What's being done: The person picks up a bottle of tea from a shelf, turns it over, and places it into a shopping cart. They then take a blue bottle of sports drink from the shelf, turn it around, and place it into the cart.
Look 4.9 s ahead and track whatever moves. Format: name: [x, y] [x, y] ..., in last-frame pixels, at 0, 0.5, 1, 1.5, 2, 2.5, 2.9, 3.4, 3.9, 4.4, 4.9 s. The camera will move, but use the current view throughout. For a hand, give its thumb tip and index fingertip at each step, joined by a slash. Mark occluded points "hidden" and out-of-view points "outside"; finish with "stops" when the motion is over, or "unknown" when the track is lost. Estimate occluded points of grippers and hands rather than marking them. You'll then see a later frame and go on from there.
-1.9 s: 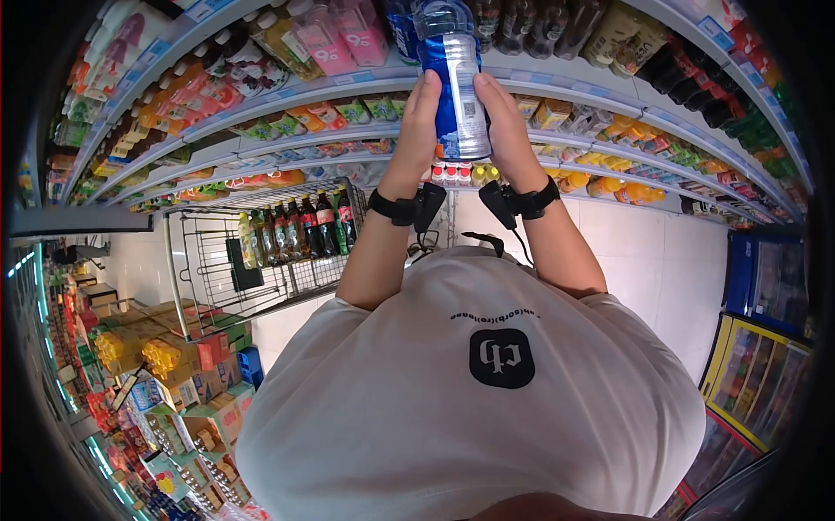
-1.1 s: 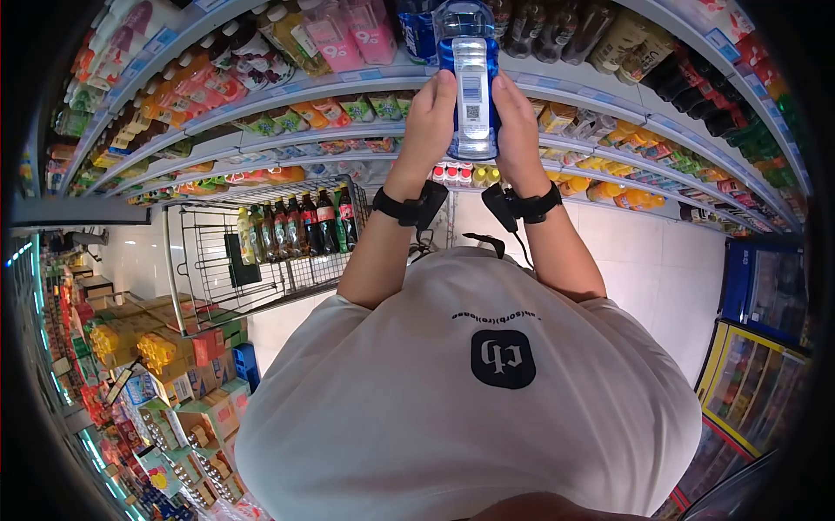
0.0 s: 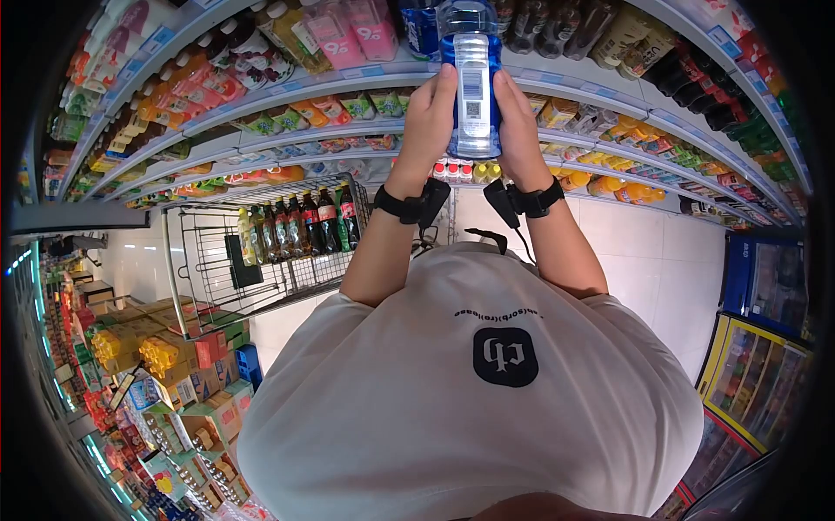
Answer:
blue drink bottle with orange band: [471, 78] [454, 84] [478, 107] [578, 161] [521, 206] [331, 301] [304, 304] [274, 260] [295, 236] [315, 224] [308, 217]
left hand: [447, 67]/[470, 81] [430, 75]/[456, 90] [448, 95]/[473, 102] [572, 168]/[549, 121] [514, 212]/[512, 188] [332, 312]/[334, 290] [303, 313]/[309, 296] [277, 265]/[273, 251] [301, 248]/[294, 236] [317, 234]/[317, 230] [308, 231]/[300, 222]
right hand: [501, 74]/[474, 63] [483, 83]/[459, 74] [505, 106]/[482, 93] [607, 168]/[599, 131] [535, 216]/[535, 166] [340, 306]/[337, 269] [308, 306]/[315, 280] [277, 264]/[278, 253] [296, 245]/[299, 230] [314, 231]/[321, 228] [307, 222]/[321, 222]

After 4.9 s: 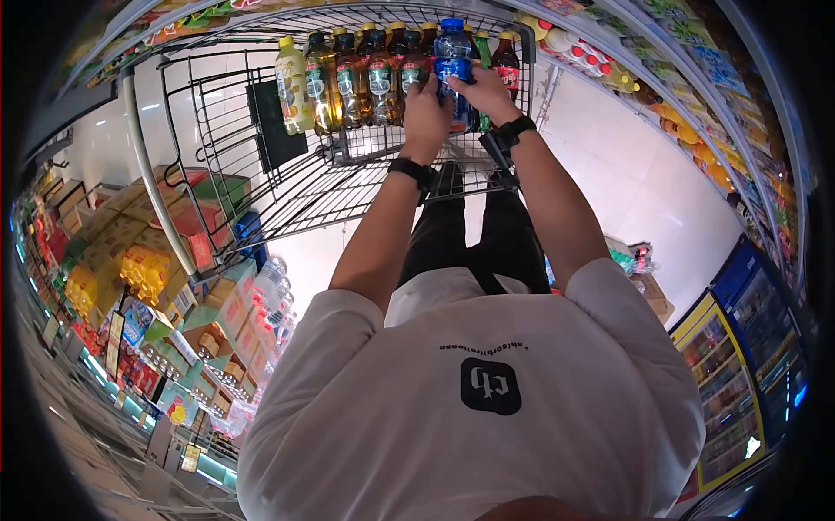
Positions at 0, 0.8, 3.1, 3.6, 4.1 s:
left hand: [450, 98]/[430, 76] [447, 102]/[431, 79] [485, 224]/[481, 221] [679, 159]/[674, 141] unknown
right hand: [447, 80]/[463, 83] [445, 81]/[469, 60] [655, 228]/[650, 225] [714, 189]/[711, 180] unknown

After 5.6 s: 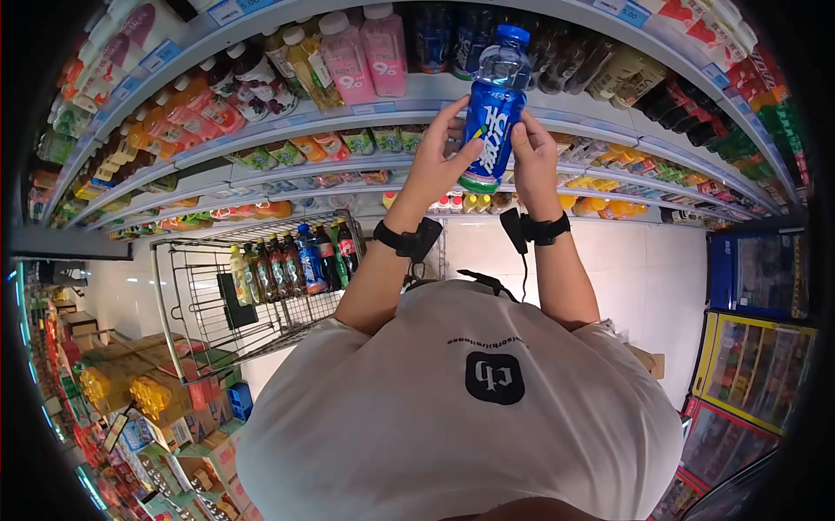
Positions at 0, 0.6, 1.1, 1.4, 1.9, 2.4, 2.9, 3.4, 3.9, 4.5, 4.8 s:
blue drink bottle with green band: [493, 112] [534, 180] [563, 222] [565, 227] [586, 229] [576, 224] [573, 225] [592, 239] [537, 242] [312, 292] [301, 300]
left hand: [483, 142]/[468, 103] [522, 205]/[529, 186] [551, 240]/[553, 222] [562, 254]/[547, 209] [585, 255]/[566, 209] [562, 243]/[565, 214] [565, 246]/[569, 222] [584, 258]/[590, 242] [530, 263]/[525, 236] [292, 322]/[302, 291] [287, 319]/[296, 300]
right hand: [514, 123]/[509, 106] [561, 204]/[538, 179] [585, 246]/[573, 211] [590, 255]/[588, 212] [597, 263]/[594, 220] [599, 254]/[598, 207] [593, 255]/[598, 206] [617, 263]/[617, 220] [552, 262]/[539, 235] [337, 298]/[316, 292] [312, 307]/[304, 296]

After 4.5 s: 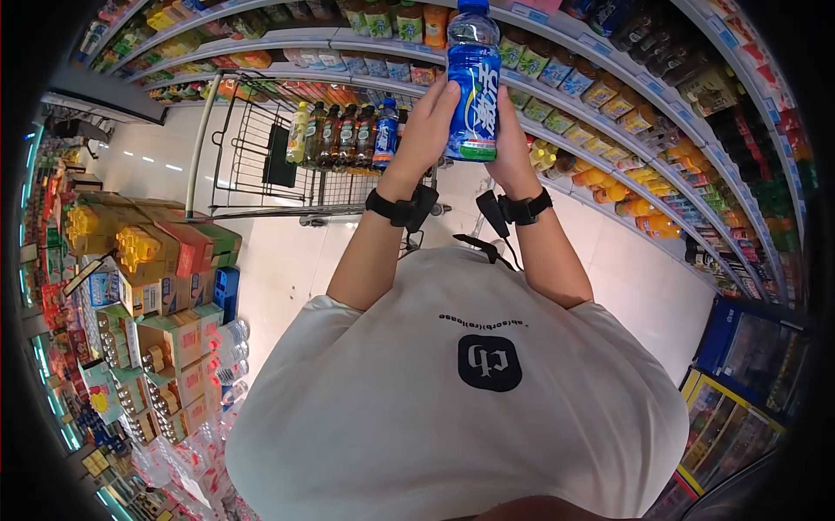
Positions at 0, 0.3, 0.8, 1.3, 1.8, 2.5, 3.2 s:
blue drink bottle with green band: [472, 82] [440, 96] [436, 66] [395, 71] [369, 61] [411, 130] [412, 133]
left hand: [455, 84]/[461, 78] [429, 97]/[434, 96] [419, 67]/[429, 64] [389, 75]/[379, 71] [370, 66]/[369, 53] [409, 135]/[407, 123] [408, 143]/[404, 135]
right hand: [504, 89]/[473, 86] [463, 97]/[446, 95] [459, 56]/[432, 61] [412, 61]/[400, 59] [373, 54]/[379, 43] [412, 129]/[421, 124] [412, 140]/[425, 135]

